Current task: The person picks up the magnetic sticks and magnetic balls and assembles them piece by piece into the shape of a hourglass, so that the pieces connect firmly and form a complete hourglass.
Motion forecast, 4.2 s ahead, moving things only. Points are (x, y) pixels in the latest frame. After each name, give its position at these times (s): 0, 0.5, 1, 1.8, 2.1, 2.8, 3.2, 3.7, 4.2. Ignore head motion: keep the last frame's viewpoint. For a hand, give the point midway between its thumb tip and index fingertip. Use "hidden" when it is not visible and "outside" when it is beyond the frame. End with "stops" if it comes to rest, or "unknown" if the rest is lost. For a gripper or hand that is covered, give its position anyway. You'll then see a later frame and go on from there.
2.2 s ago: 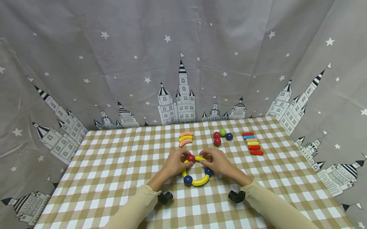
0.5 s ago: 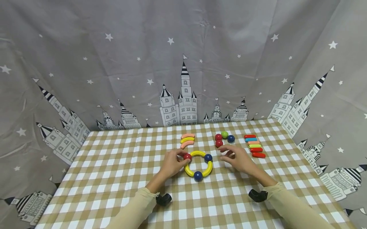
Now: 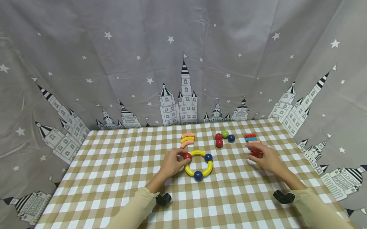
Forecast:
red magnetic stick: (258, 155) (259, 155) (259, 155) (258, 157) (254, 154) (238, 152) (224, 151) (212, 150) (209, 152)
right hand: (239, 151) (247, 153) (249, 154) (248, 157) (245, 154) (230, 151) (217, 149) (205, 149) (201, 151)

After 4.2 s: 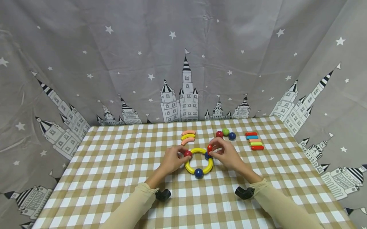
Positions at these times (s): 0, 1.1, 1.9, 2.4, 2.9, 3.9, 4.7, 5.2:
red magnetic stick: (257, 148) (257, 148) (257, 148) (257, 148) (258, 149) (256, 150) (247, 150) (232, 155)
right hand: (202, 148) (201, 146) (225, 145) (245, 144) (249, 146) (245, 149) (237, 149) (223, 153)

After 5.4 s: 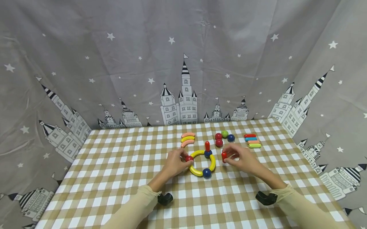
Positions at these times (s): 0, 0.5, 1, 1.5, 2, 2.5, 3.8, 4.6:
red magnetic stick: (207, 146) (208, 145) (208, 144) (208, 144) (208, 144) (205, 145) (197, 145) (194, 145)
red magnetic stick: (224, 157) (214, 160) (212, 164) (210, 165) (210, 165) (210, 163) (216, 152) (216, 151)
left hand: (184, 159) (185, 158) (185, 158) (185, 158) (186, 156) (186, 159) (189, 151) (189, 148)
right hand: (216, 156) (206, 159) (203, 163) (201, 164) (200, 165) (201, 163) (208, 155) (208, 155)

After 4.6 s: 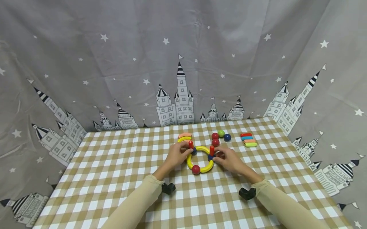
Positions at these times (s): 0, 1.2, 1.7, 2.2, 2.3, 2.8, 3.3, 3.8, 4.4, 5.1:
light green magnetic stick: (251, 144) (251, 144) (251, 144) (251, 144) (251, 145) (250, 146) (248, 147) (248, 147) (246, 150) (233, 153)
left hand: (186, 148) (184, 156) stops
right hand: (205, 155) (204, 152) (222, 144) (240, 143) (241, 144) (240, 145) (239, 145) (238, 145) (237, 148) (226, 153)

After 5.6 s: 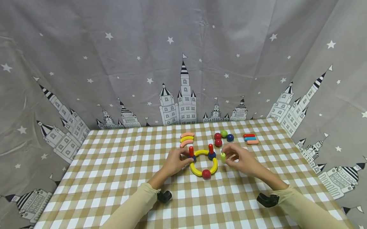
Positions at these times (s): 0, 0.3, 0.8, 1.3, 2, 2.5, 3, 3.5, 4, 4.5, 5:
light green magnetic stick: (223, 157) (216, 160) (209, 164) (207, 167) stops
right hand: (216, 157) (210, 159) (202, 163) (200, 166) (199, 167) (201, 165) (216, 153) (223, 141) (224, 138) stops

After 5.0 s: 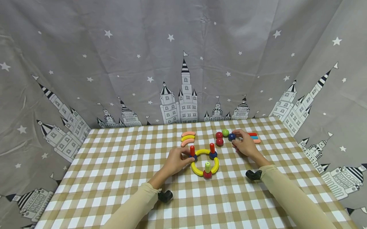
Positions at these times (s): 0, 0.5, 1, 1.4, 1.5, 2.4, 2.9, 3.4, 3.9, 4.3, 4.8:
dark blue magnetic ball: (232, 137) (232, 138) (233, 138) (233, 139) (232, 138) (225, 143) (219, 147) (212, 153) (208, 160) stops
right hand: (225, 136) (225, 137) (226, 138) (225, 138) (224, 138) (217, 144) (211, 148) (204, 154) (200, 160) stops

